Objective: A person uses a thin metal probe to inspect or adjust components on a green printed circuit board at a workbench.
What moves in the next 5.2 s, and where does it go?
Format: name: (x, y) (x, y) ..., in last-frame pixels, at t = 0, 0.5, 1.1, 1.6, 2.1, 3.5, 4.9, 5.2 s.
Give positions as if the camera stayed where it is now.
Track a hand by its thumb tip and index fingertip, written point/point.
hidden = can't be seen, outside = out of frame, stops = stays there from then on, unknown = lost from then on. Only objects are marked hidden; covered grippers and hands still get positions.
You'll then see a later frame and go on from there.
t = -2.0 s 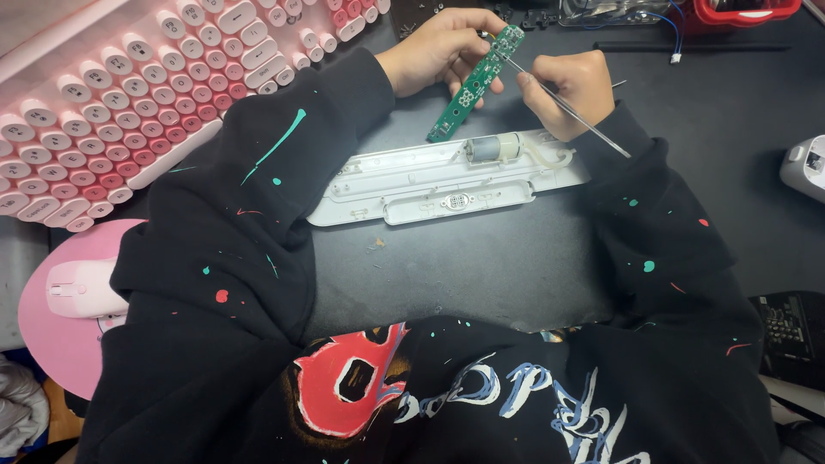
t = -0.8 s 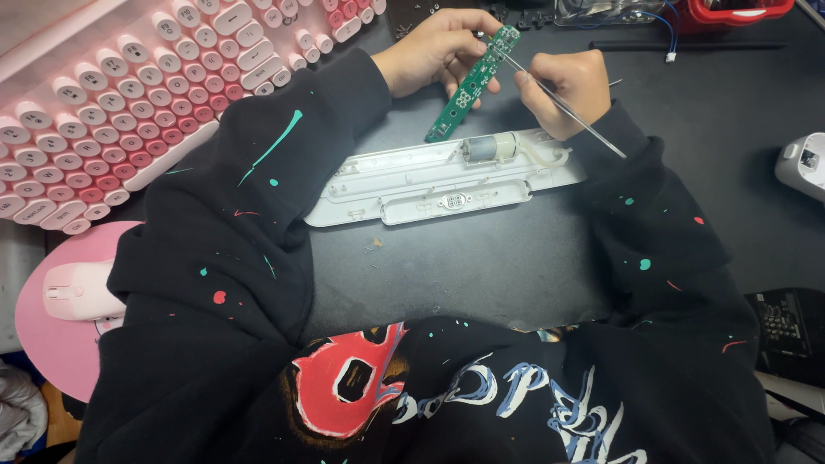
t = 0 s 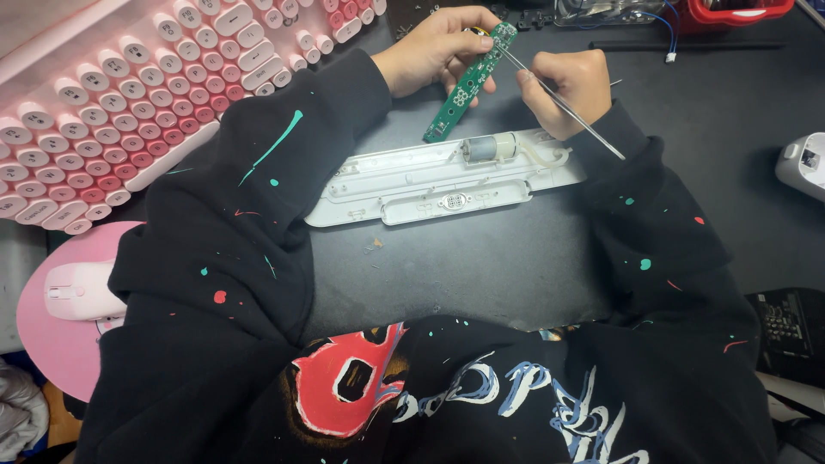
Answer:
left hand: (494, 44)/(501, 43) (492, 44)/(501, 40) (492, 45)/(501, 40) (493, 45)/(502, 40) (493, 45)/(502, 39) (487, 46)/(498, 43) (475, 45)/(497, 39) (477, 44)/(496, 38)

